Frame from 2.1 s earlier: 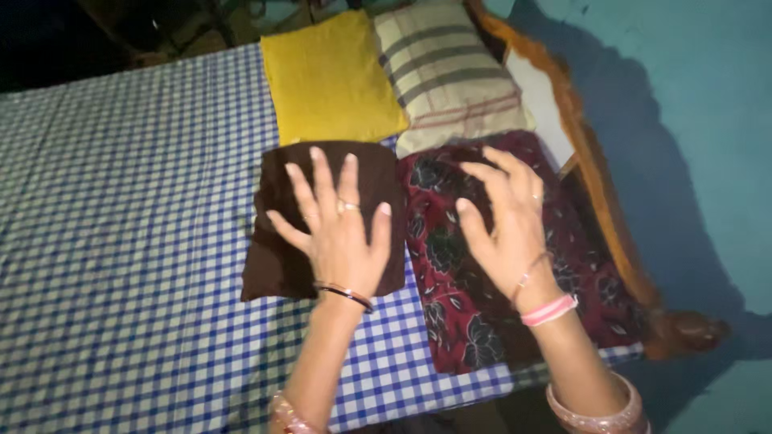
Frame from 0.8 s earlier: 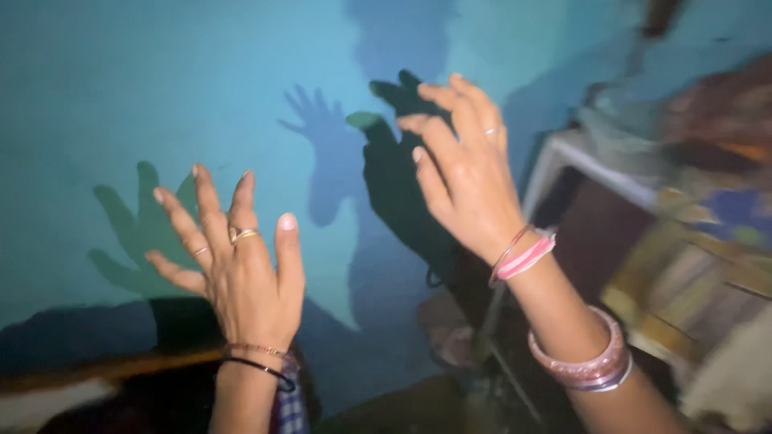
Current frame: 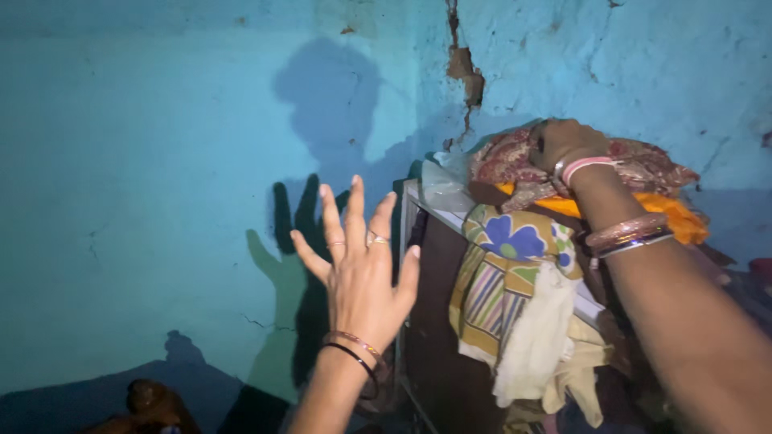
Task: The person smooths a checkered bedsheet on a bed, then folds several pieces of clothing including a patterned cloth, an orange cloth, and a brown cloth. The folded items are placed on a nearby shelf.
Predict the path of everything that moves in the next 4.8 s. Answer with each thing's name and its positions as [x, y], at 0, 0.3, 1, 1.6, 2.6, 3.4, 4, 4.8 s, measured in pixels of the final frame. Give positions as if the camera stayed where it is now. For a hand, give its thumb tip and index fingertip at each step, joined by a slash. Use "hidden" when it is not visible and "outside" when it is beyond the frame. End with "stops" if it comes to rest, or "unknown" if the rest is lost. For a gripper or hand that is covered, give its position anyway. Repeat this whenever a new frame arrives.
pink paisley patterned cloth: [579, 163] [561, 135] [450, 184] hidden hidden hidden hidden hidden
left hand: [413, 251]/[388, 196] [440, 250]/[413, 196] [319, 45]/[314, 41] outside unknown
right hand: [530, 156]/[535, 139] [544, 60]/[539, 49] outside outside unknown

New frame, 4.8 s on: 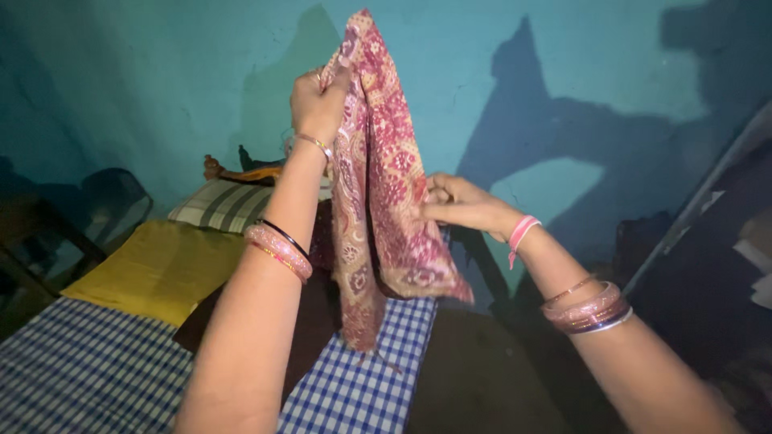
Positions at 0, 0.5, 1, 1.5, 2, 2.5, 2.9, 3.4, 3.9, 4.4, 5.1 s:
pink paisley patterned cloth: [380, 193] [352, 204] [373, 220] [398, 253] [481, 181] [586, 226] [638, 194] [666, 207] [473, 148] [472, 134] [563, 208]
orange cloth: outside outside outside outside outside outside outside outside [739, 134] [570, 147] [680, 117]
left hand: [345, 68]/[342, 94] [247, 64]/[255, 77] [220, 114]/[231, 105] [417, 123]/[423, 111] [495, 185]/[498, 170] [582, 152]/[580, 146] [645, 144]/[649, 142] [667, 133]/[663, 130] [559, 90]/[560, 83] [566, 107]/[556, 82] [658, 130]/[646, 104]
right hand: [421, 211]/[416, 197] [485, 143]/[484, 137] [511, 97]/[497, 103] [407, 148]/[405, 121] [486, 56]/[489, 32] outside outside unknown

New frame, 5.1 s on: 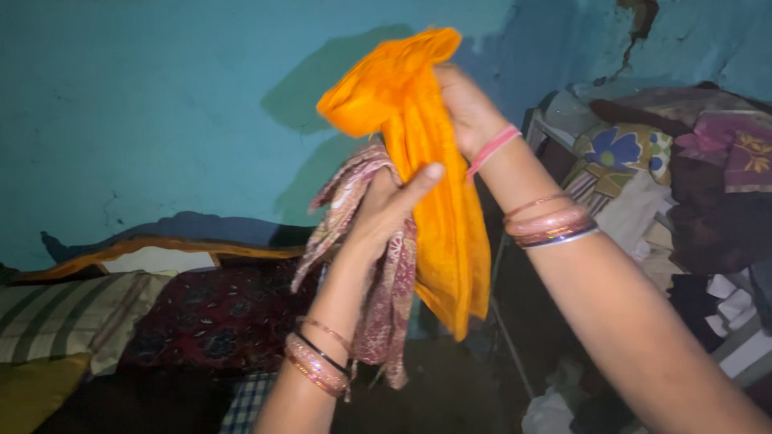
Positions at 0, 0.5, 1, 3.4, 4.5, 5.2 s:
pink paisley patterned cloth: [380, 259] [446, 302] [459, 262] [429, 253] [453, 240] [451, 240]
orange cloth: [428, 169] [465, 214] [486, 178] [408, 157] [454, 144] [467, 152]
brown cloth: [712, 211] [712, 211] [712, 211] [712, 211] [686, 136] [702, 115]
purple and beige patchwork cloth: [724, 130] [724, 130] [739, 113] [718, 90] [766, 132] [766, 132]
left hand: [433, 171]/[426, 143] [415, 152]/[417, 148] [433, 133]/[449, 133] [408, 109]/[424, 108] [418, 105]/[428, 103] [429, 110]/[439, 109]
right hand: [412, 68]/[392, 65] [528, 90]/[529, 72] [631, 118]/[655, 101] [679, 3]/outside [681, 116]/[711, 100] [600, 124]/[628, 116]

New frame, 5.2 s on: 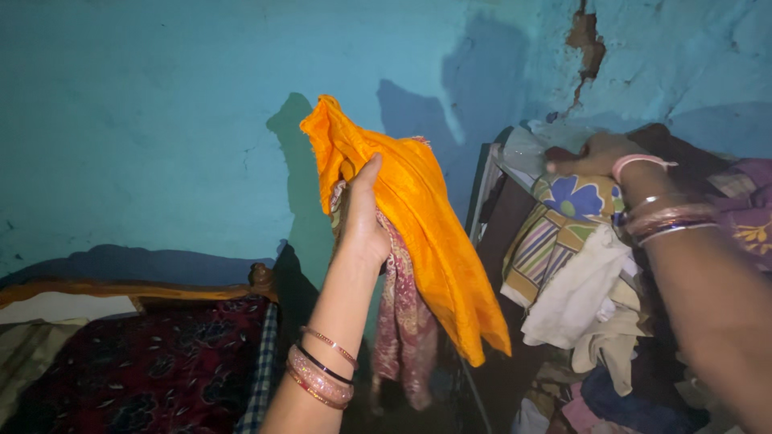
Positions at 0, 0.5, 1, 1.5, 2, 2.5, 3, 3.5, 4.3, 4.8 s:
pink paisley patterned cloth: [404, 307] [371, 315] [301, 325] [106, 389] outside hidden hidden hidden hidden hidden
orange cloth: [416, 223] [391, 218] [303, 226] [29, 291] outside hidden hidden hidden hidden hidden
brown cloth: [663, 163] [566, 207] [423, 272] [189, 378] outside hidden hidden hidden hidden hidden
left hand: [375, 154]/[389, 150] [347, 163]/[357, 164] [234, 149]/[266, 150] [99, 246]/[154, 222] outside unknown

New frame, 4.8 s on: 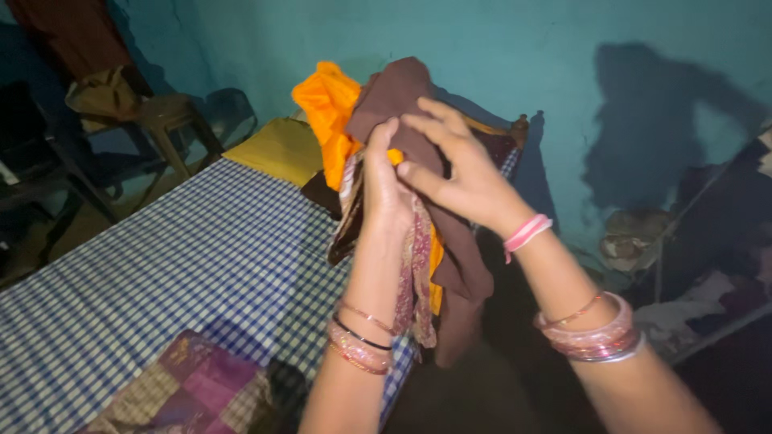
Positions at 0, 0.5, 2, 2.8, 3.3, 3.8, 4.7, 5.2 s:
pink paisley patterned cloth: [416, 271] [437, 269] [410, 81] [499, 109] [511, 179] [487, 197] [483, 219] [537, 174]
orange cloth: [332, 115] [347, 118] [491, 89] [594, 58] [511, 48] [471, 98] [443, 112] [524, 90]
brown cloth: [434, 193] [449, 193] [511, 122] [585, 148] [581, 152] [535, 131] [521, 134] [576, 117]
left hand: [390, 119]/[407, 116] [412, 128]/[427, 127] [479, 103]/[472, 81] [521, 73]/[506, 61] [584, 86]/[574, 58] [530, 74]/[525, 54] [458, 69]/[494, 61] [558, 49]/[585, 50]
right hand: [406, 175]/[407, 118] [429, 144]/[419, 103] [552, 29]/[537, 20] [642, 3]/[624, 8] [546, 5]/outside [482, 33]/outside [534, 48]/[527, 41] [575, 67]/[582, 30]

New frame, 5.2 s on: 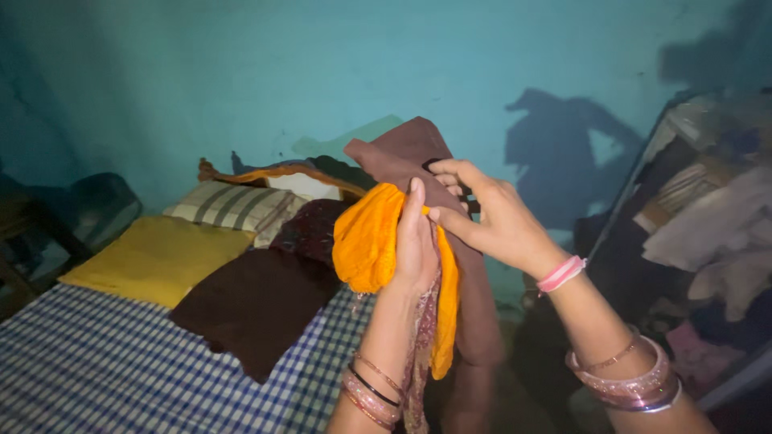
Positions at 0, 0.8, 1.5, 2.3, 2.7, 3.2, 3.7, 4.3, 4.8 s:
pink paisley patterned cloth: [420, 350] [521, 283] [527, 174] [692, 61] [698, 148] [711, 93] [685, 89] [550, 143] [417, 157]
orange cloth: [384, 235] [493, 179] [535, 105] [737, 20] outside outside stops
brown cloth: [458, 247] [590, 227] [577, 138] [742, 113] outside outside stops
left hand: [415, 182]/[449, 179] [558, 142]/[558, 145] [569, 94]/[582, 97] [692, 30]/[739, 25] [707, 63]/[743, 57] outside outside [495, 52]/[508, 53] [440, 97]/[457, 95]
right hand: [437, 212]/[435, 165] [565, 155]/[569, 142] [579, 100]/[582, 103] outside outside outside [706, 6]/outside [623, 34]/[608, 44] [441, 110]/[452, 91]

